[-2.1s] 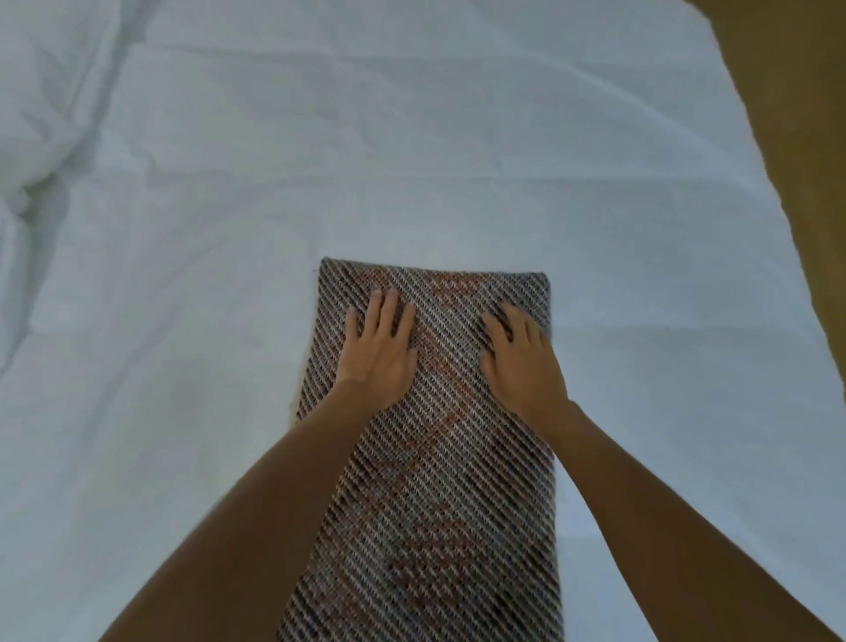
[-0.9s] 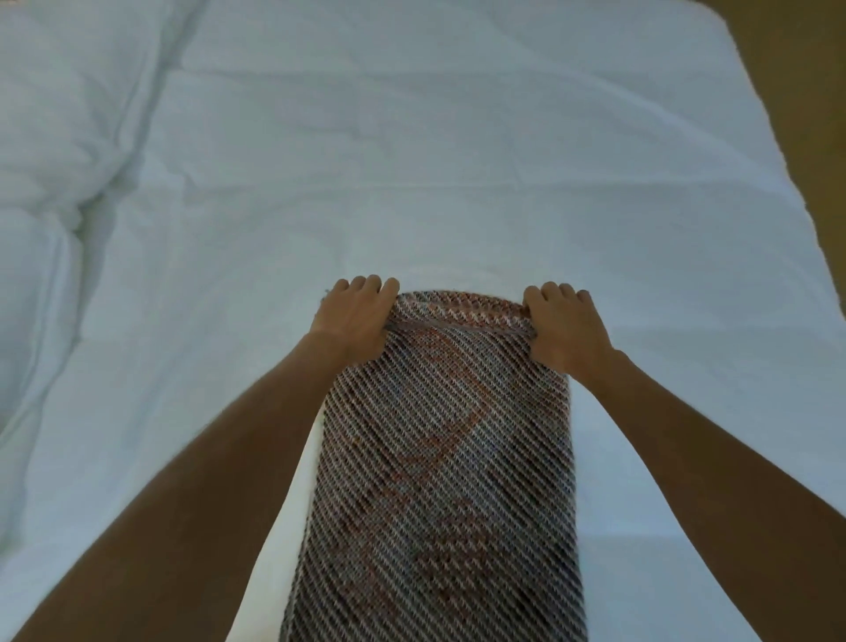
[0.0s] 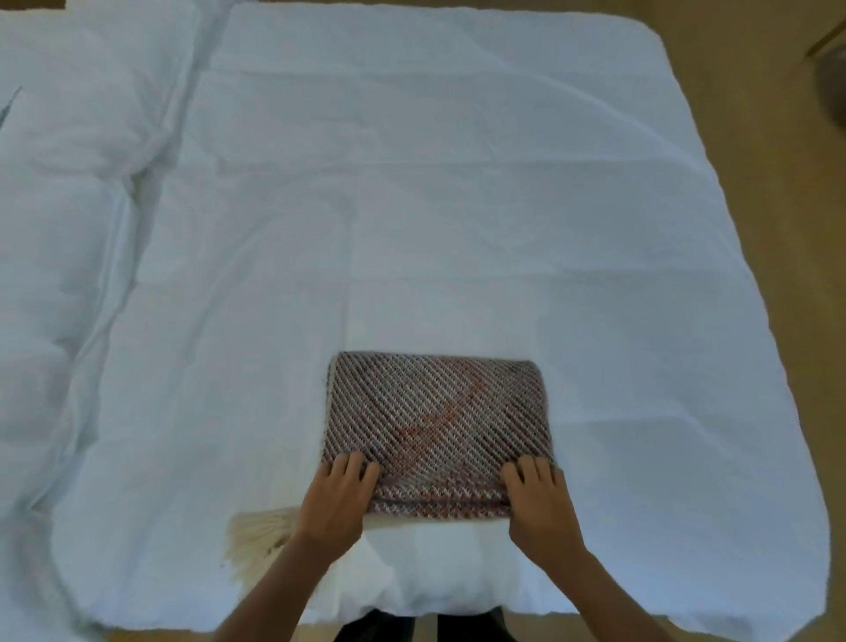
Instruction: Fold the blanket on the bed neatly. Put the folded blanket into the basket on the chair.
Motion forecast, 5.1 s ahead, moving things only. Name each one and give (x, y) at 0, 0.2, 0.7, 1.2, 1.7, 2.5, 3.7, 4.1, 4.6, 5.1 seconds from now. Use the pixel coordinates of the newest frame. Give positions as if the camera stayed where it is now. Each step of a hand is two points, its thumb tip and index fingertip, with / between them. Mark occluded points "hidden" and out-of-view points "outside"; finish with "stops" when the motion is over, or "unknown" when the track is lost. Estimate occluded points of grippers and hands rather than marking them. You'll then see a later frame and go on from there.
brown-gray knitted blanket with tassels: (439, 434) (437, 444) (435, 446) (435, 446) (435, 446) (435, 446) (450, 458) (530, 474) (687, 624) outside
left hand: (343, 524)/(364, 482) (331, 572)/(358, 501) (436, 426)/(422, 388) (437, 409)/(419, 374) (409, 399)/(386, 366) (381, 477)/(359, 443) (388, 448)/(344, 436) (454, 440)/(399, 413) (632, 539)/(568, 453) outside
right hand: (531, 509)/(512, 481) (529, 557)/(507, 508) (468, 429)/(479, 394) (460, 415)/(483, 377) (472, 405)/(497, 373) (490, 474)/(509, 437) (513, 452)/(539, 438) (621, 491)/(637, 468) outside outside

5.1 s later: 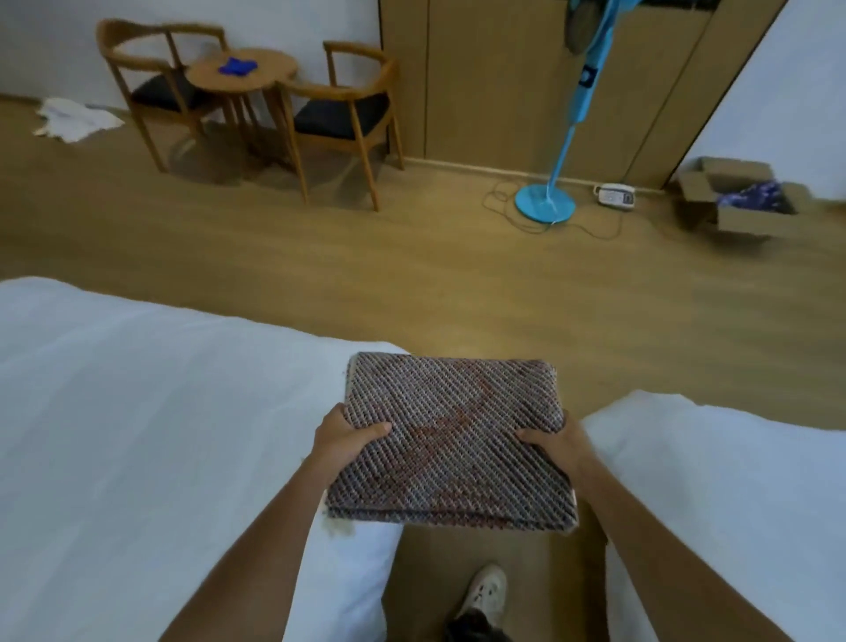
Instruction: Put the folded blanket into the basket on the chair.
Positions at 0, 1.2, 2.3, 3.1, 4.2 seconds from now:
brown-gray knitted blanket with tassels: (452, 439) (661, 279) outside outside outside
left hand: (397, 423)/(365, 413) (628, 243)/(609, 234) outside outside outside
right hand: (511, 429)/(542, 414) (717, 306)/(741, 316) outside outside outside

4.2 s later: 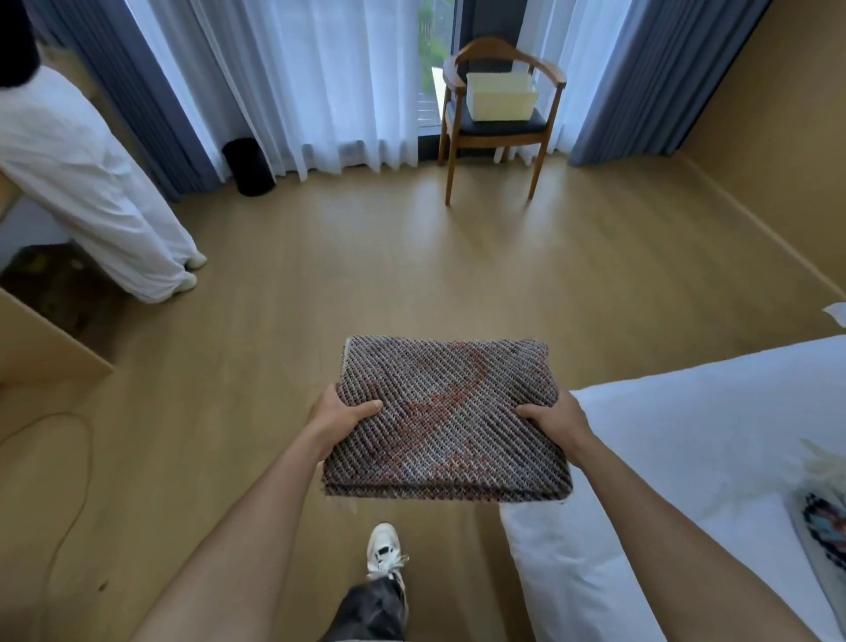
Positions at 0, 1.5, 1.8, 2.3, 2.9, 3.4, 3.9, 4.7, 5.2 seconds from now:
brown-gray knitted blanket with tassels: (447, 417) (525, 163) (530, 131) (550, 100) (536, 74) (520, 54) (526, 42) (506, 77) (503, 88)
left hand: (385, 403)/(358, 388) (498, 139)/(482, 140) (504, 111)/(489, 113) (529, 83)/(512, 87) (517, 61)/(501, 69) (500, 44)/(487, 50) (508, 32)/(496, 37) (489, 70)/(478, 76) (483, 85)/(478, 83)
right hand: (514, 409)/(530, 389) (561, 154)/(573, 160) (564, 120)/(576, 125) (581, 89)/(589, 93) (562, 60)/(568, 62) (543, 43)/(548, 43) (545, 29)/(551, 32) (524, 69)/(527, 71) (520, 82)/(524, 82)

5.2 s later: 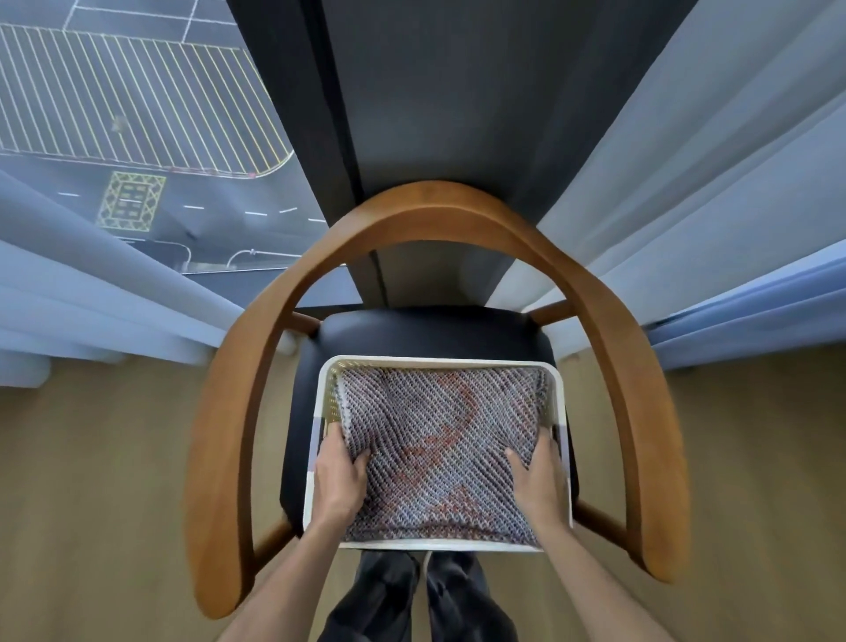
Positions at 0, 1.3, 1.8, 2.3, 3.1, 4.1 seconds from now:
left hand: (365, 449)/(354, 431) (367, 472)/(387, 429) (399, 433)/(377, 397) (422, 459)/(405, 421) (507, 386)/(474, 341) (635, 524)/(621, 410)
right hand: (507, 447)/(527, 426) (521, 513)/(501, 434) (473, 424)/(501, 395) (449, 449)/(469, 412) (563, 386)/(583, 337) (779, 603)/outside

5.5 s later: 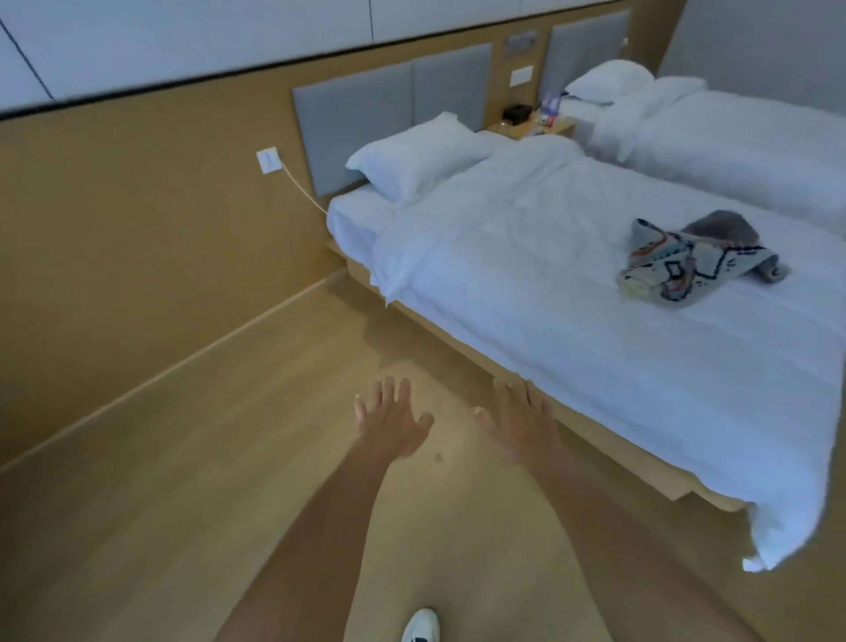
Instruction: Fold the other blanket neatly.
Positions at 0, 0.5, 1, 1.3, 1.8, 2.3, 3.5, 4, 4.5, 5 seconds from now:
left hand: (429, 407)/(405, 375) (559, 372)/(540, 341) (763, 384)/(740, 349) (833, 389)/(804, 354) outside outside outside/(808, 255) (778, 280)/(748, 276) (709, 301)/(685, 290) (673, 313)/(664, 300)
right hand: (478, 415)/(498, 403) (604, 393)/(617, 414) (837, 414)/outside outside outside outside outside (782, 260)/(758, 250) (728, 289)/(706, 280) (699, 294)/(691, 295)

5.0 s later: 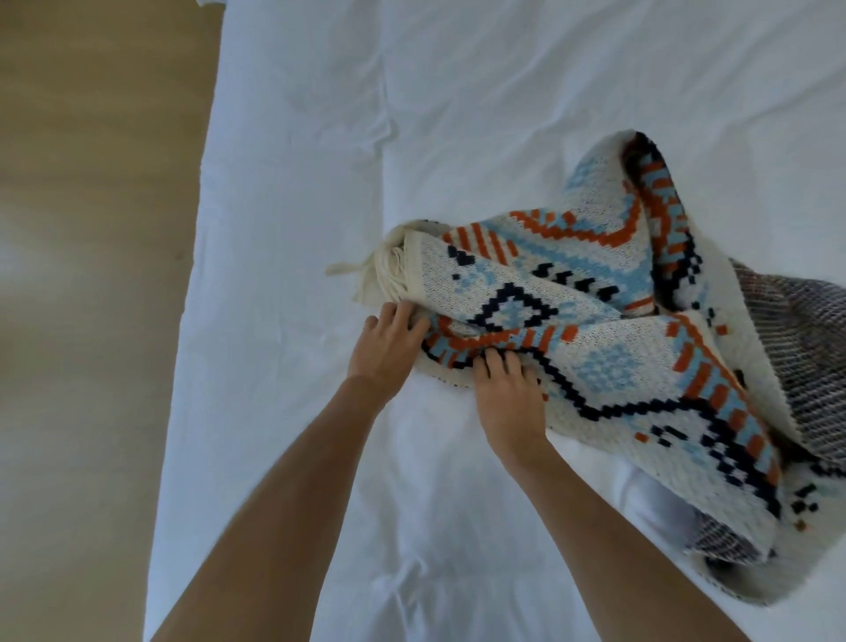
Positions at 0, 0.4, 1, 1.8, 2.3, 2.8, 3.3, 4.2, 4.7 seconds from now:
cream geometric-patterned blanket with tassels: (641, 351) (645, 365) (611, 409) (598, 418) (600, 422) (582, 457) (573, 465) (528, 380) (493, 332)
left hand: (387, 368)/(408, 334) (373, 404)/(385, 382) (294, 631)/(313, 588) (287, 617)/(306, 548) outside/(301, 641) outside (351, 466)/(353, 429) (352, 221)/(350, 214) (279, 197)/(282, 155)
right hand: (495, 394)/(493, 381) (493, 462)/(484, 442) outside/(446, 603) outside/(461, 616) outside outside (444, 458)/(445, 449) (428, 254)/(436, 258) (409, 194)/(407, 174)

